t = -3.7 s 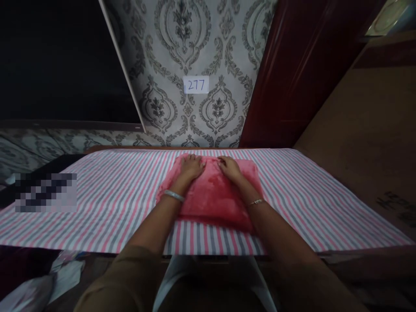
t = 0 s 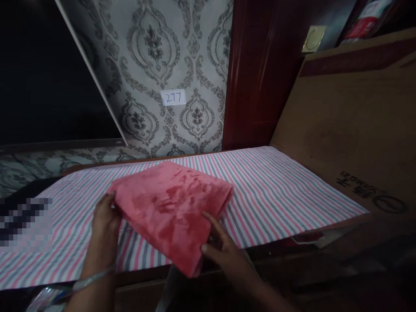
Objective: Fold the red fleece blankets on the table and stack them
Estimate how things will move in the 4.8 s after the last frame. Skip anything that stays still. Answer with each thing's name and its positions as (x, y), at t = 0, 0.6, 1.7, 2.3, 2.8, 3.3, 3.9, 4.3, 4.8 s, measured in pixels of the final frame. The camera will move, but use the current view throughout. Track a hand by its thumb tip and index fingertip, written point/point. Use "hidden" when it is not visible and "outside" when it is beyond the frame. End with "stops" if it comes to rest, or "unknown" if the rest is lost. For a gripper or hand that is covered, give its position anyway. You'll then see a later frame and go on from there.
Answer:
red fleece blanket: (174, 205) (176, 210) (171, 189) (193, 190) stops
left hand: (121, 192)/(118, 191) (163, 227)/(158, 216) (137, 178)/(139, 169) (168, 180)/(168, 180) (182, 154)/(181, 149) (190, 167)/(185, 161) (187, 156)/(188, 158) (183, 158)/(184, 160) (171, 159)/(172, 164)
right hand: (202, 247)/(202, 212) (221, 231)/(211, 214) (208, 164)/(212, 147) (219, 183)/(225, 170) (206, 156)/(209, 144) (200, 170)/(201, 161) (194, 153)/(192, 152) (198, 158)/(199, 162) (201, 157)/(201, 159)

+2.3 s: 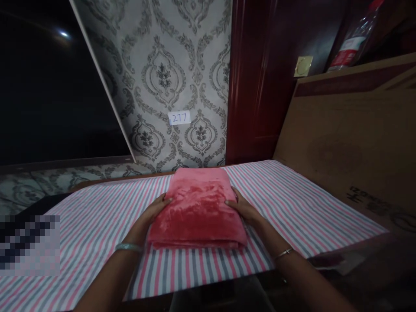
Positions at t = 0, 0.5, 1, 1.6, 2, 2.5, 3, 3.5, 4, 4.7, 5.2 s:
left hand: (175, 196)/(174, 195) (188, 169)/(187, 164) (196, 182)/(190, 175) (192, 171)/(193, 172) (189, 173)/(189, 175) (177, 174)/(178, 178) (194, 172)/(189, 169) (183, 172)/(183, 173) (194, 189)/(194, 179) (177, 207)/(176, 196) (199, 219)/(195, 203)
right hand: (225, 199)/(230, 185) (212, 171)/(214, 159) (205, 184)/(207, 176) (200, 168)/(198, 167) (203, 173)/(204, 176) (206, 172)/(206, 173) (198, 174)/(197, 171) (215, 173)/(218, 169) (205, 192)/(205, 182) (231, 199)/(231, 190) (204, 221)/(205, 204)

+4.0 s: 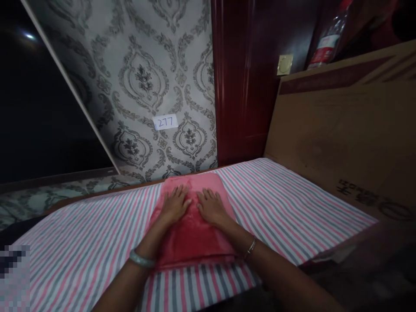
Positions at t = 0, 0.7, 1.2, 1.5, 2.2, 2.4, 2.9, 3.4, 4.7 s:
left hand: (187, 198)/(186, 187) (168, 221)/(167, 208) (193, 233)/(188, 214) (172, 236)/(169, 219) (151, 239)/(149, 229) (159, 236)/(148, 224) (163, 250)/(155, 235) (182, 278)/(181, 263) (195, 240)/(186, 220)
right hand: (198, 201)/(198, 189) (226, 206)/(225, 195) (199, 234)/(199, 214) (216, 233)/(215, 214) (238, 230)/(241, 214) (230, 226)/(236, 210) (244, 229)/(242, 214) (193, 269)/(182, 255) (209, 233)/(208, 213)

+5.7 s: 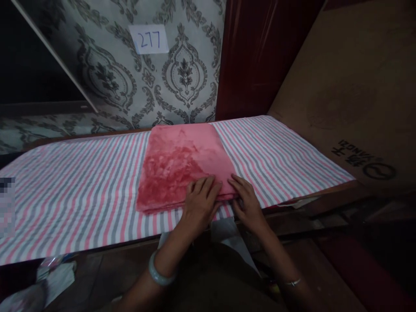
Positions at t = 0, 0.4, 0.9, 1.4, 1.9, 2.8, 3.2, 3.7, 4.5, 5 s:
left hand: (220, 200)/(221, 184) (222, 193)/(227, 184) (224, 188)/(224, 192) (224, 207)/(226, 202) (180, 185)/(173, 168) (190, 197)/(196, 194) (191, 192)/(194, 194) (173, 181)/(176, 167) (165, 187)/(162, 172) (144, 176)/(139, 170)
right hand: (233, 197)/(227, 180) (237, 191)/(232, 185) (239, 193)/(233, 190) (240, 193)/(235, 187) (211, 190)/(209, 170) (214, 194)/(207, 192) (213, 191)/(205, 193) (209, 177)/(203, 162) (205, 182)/(204, 166) (222, 172)/(227, 159)

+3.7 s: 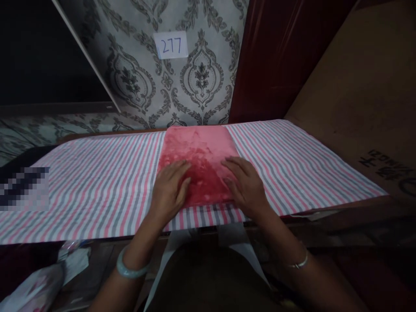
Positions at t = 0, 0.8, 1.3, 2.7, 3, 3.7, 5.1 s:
left hand: (188, 180)/(192, 167) (178, 186)/(177, 171) (159, 173)/(154, 167) (166, 134)/(154, 127) unknown
right hand: (225, 178)/(218, 164) (218, 183)/(217, 167) (236, 175)/(241, 162) (221, 134)/(224, 125) (201, 131)/(200, 123) (201, 136)/(204, 129) (205, 144)/(203, 136)

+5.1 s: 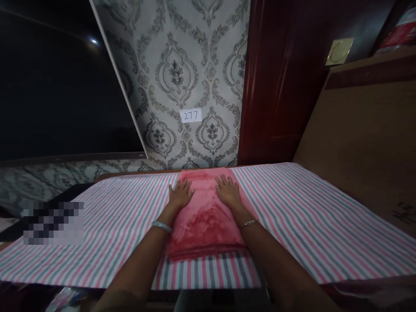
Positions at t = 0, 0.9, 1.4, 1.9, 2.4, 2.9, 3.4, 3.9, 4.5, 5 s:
red fleece blanket: (207, 209) (207, 209) (207, 209) (207, 209) (209, 209) (224, 220) (227, 219) (237, 226) (220, 198) (214, 207)
left hand: (192, 190)/(192, 183) (189, 199)/(187, 190) (198, 213)/(195, 200) (180, 220)/(177, 205) (182, 215)/(168, 206) (206, 254)/(185, 232) (189, 219)/(174, 214) unknown
right hand: (218, 186)/(216, 178) (224, 191)/(220, 184) (214, 205)/(212, 194) (246, 225)/(245, 210) (251, 218)/(254, 205) (301, 231)/(288, 231) (256, 240)/(260, 227) (274, 250)/(271, 234) (259, 191)/(254, 184) (264, 209)/(261, 205)

